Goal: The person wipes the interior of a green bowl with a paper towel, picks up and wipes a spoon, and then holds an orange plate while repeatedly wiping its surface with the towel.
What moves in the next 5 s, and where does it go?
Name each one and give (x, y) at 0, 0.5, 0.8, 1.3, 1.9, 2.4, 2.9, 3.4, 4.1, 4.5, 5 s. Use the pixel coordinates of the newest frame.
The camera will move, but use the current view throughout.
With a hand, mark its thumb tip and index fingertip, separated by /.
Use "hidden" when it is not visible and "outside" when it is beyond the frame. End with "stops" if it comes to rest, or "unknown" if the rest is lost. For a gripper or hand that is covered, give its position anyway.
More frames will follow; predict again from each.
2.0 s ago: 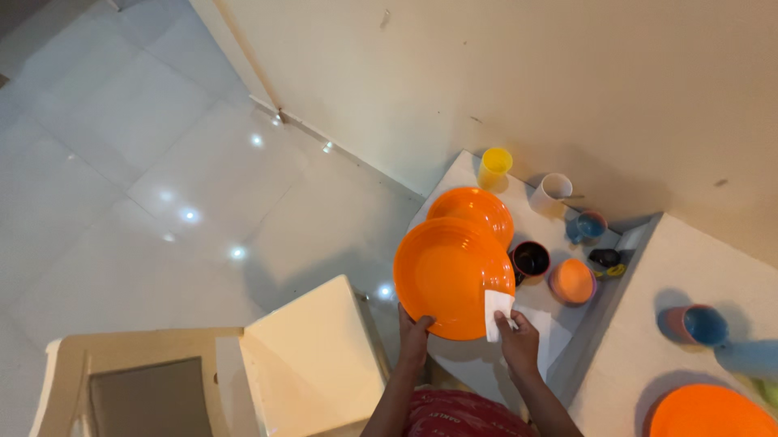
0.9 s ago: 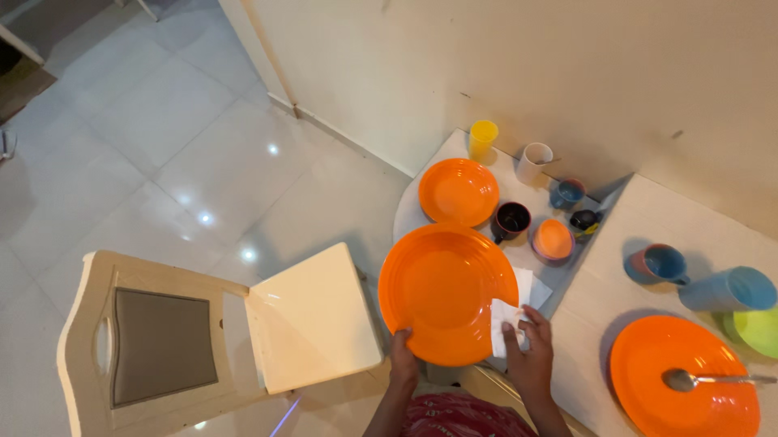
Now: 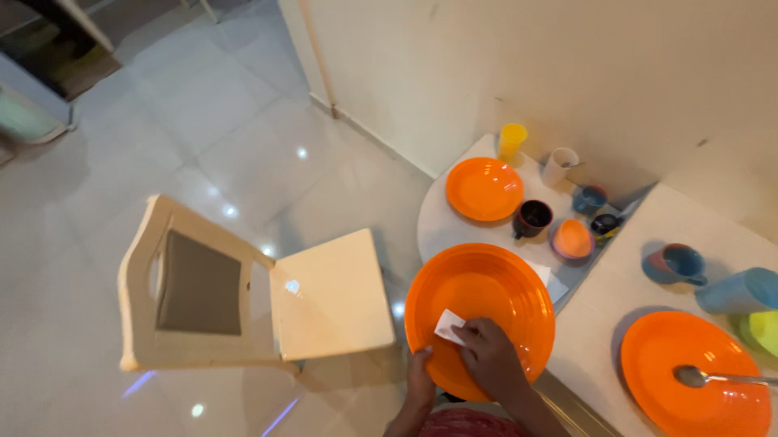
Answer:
orange plastic plate: (479, 320) (461, 367) (457, 413) outside outside outside outside outside outside outside outside
folded white paper towel: (452, 327) (413, 399) outside outside outside outside outside outside outside outside outside
left hand: (427, 349)/(436, 338) (410, 405)/(415, 388) outside/(411, 433) outside outside outside outside outside outside outside outside
right hand: (464, 346)/(454, 329) (425, 421)/(414, 401) outside outside outside outside outside outside outside outside outside

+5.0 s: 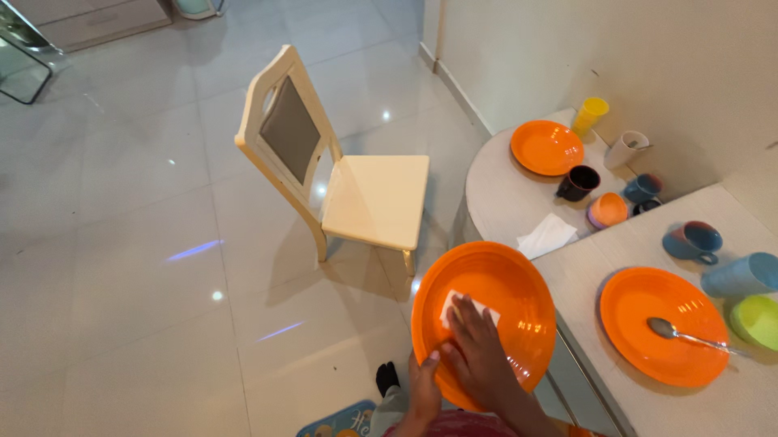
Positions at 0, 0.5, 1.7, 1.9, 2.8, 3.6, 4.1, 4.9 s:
orange plastic plate: (484, 327) (487, 327) (477, 331) (482, 336) (502, 340) (511, 358) (522, 371) (467, 413)
folded white paper towel: (463, 311) (480, 305) (465, 331) (475, 324) (491, 335) (517, 369) (527, 380) outside
left hand: (432, 353)/(438, 336) (435, 354)/(442, 339) (427, 355)/(431, 338) (431, 360)/(437, 344) (449, 366)/(452, 349) (463, 395)/(464, 375) (469, 408)/(470, 387) outside/(412, 429)
right hand: (447, 347)/(449, 309) (465, 335)/(476, 302) (454, 357)/(461, 329) (463, 346)/(470, 322) (485, 355)/(488, 330) (513, 391)/(516, 365) (523, 402)/(526, 375) outside

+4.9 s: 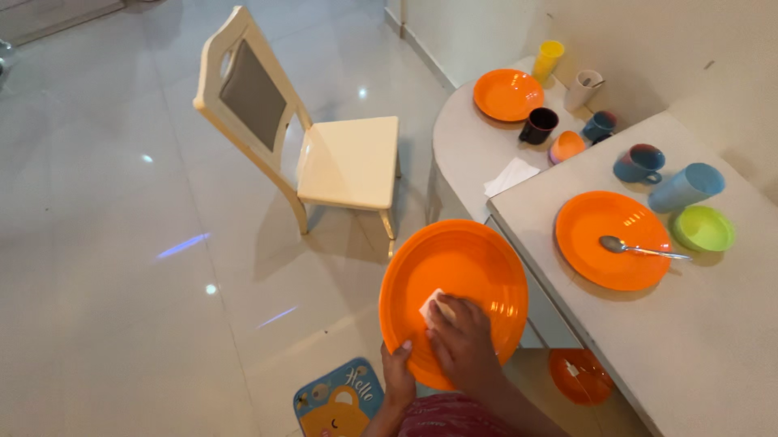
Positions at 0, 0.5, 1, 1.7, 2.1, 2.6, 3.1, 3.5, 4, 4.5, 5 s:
orange plastic plate: (453, 305) (444, 330) (450, 328) (458, 330) (427, 327) (422, 324) (438, 281) (461, 224) (467, 182) (477, 125) (484, 116)
folded white paper towel: (436, 308) (413, 319) (431, 315) (424, 310) (401, 320) (379, 325) (399, 264) (448, 189) (452, 150) (468, 83) (494, 69)
left hand: (405, 346)/(406, 327) (395, 374)/(397, 351) (406, 378)/(409, 354) (408, 375)/(411, 352) (378, 370)/(381, 351) (370, 369)/(373, 349) (390, 322)/(395, 302) (415, 255)/(418, 244) (420, 207)/(422, 199) (431, 139)/(437, 133) (434, 113)/(444, 111)
right hand: (432, 333)/(432, 306) (405, 347)/(408, 314) (424, 341)/(426, 310) (414, 331)/(419, 303) (394, 342)/(393, 313) (375, 351)/(377, 321) (393, 289)/(397, 261) (440, 206)/(448, 184) (444, 167)/(453, 142) (453, 98)/(470, 75) (475, 74)/(500, 62)

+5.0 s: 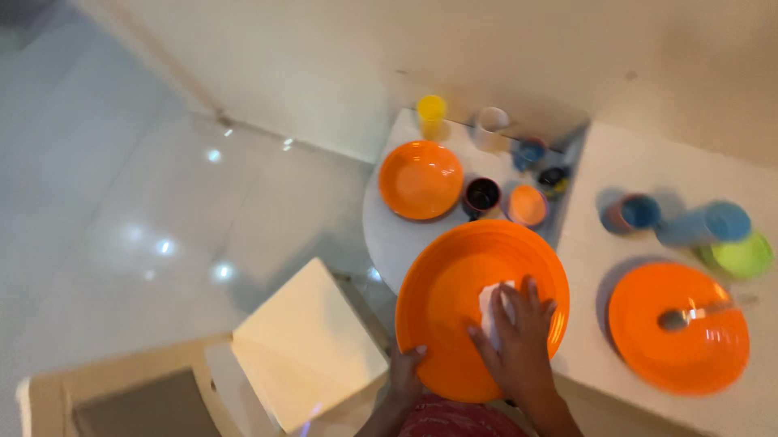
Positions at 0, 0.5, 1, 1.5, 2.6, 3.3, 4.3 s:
orange plastic plate: (481, 311) (497, 405) outside outside outside (421, 379) (399, 333)
folded white paper towel: (495, 308) (485, 411) outside outside outside (438, 367) (399, 319)
left hand: (420, 348)/(423, 323) (414, 399)/(433, 379) outside outside (440, 419)/(457, 422) (376, 346)/(395, 335) (352, 308)/(368, 306)
right hand: (472, 328)/(494, 291) outside/(487, 403) outside outside outside (415, 358)/(444, 363) (376, 311)/(404, 315)

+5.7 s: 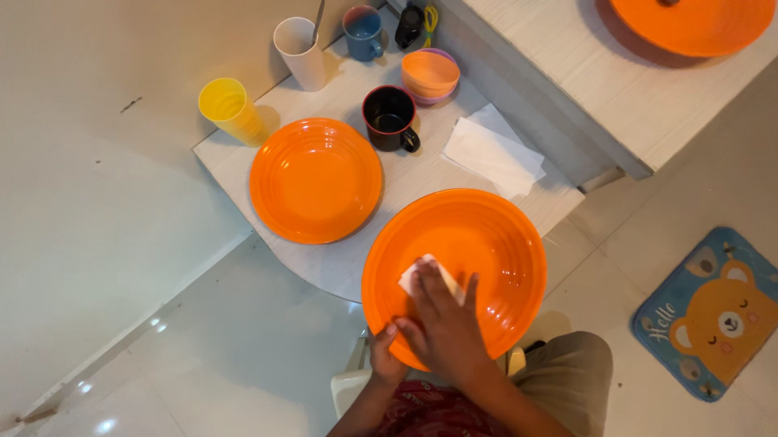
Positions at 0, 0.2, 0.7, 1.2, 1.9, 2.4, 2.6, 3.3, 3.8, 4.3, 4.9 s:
folded white paper towel: (425, 279) (447, 253) (441, 271) (429, 279) (430, 251) (450, 245) (418, 274) (444, 257) (444, 261) (425, 272) (429, 275)
left hand: (388, 329)/(402, 311) (391, 332)/(398, 305) (389, 330)/(399, 305) (389, 330)/(404, 308) (389, 327)/(395, 298) (384, 327)/(398, 299) (372, 322)/(384, 292) (383, 327)/(395, 301) (390, 327)/(403, 299) (388, 326)/(403, 299) (380, 322)/(389, 295)
right hand: (401, 322)/(417, 272) (416, 293)/(440, 246) (417, 313)/(434, 264) (411, 319)/(419, 273) (405, 295)/(422, 247) (422, 281)/(443, 238) (401, 317)/(405, 272) (427, 296)/(438, 254) (427, 301)/(432, 264) (412, 313)/(420, 267) (413, 315)/(421, 268)

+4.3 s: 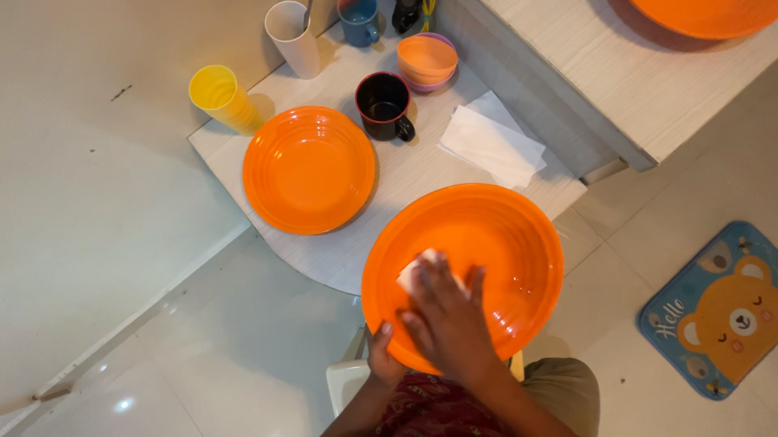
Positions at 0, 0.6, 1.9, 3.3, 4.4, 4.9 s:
orange plastic plate: (462, 278) (451, 272) (468, 283) (445, 276) (456, 269) (474, 271)
folded white paper towel: (422, 274) (426, 277) (460, 245) (409, 301) (424, 280) (502, 252)
right hand: (408, 316)/(417, 269) (409, 318)/(417, 270) (417, 305)/(454, 234) (380, 390)/(396, 299) (389, 359)/(412, 281) (453, 305)/(497, 241)

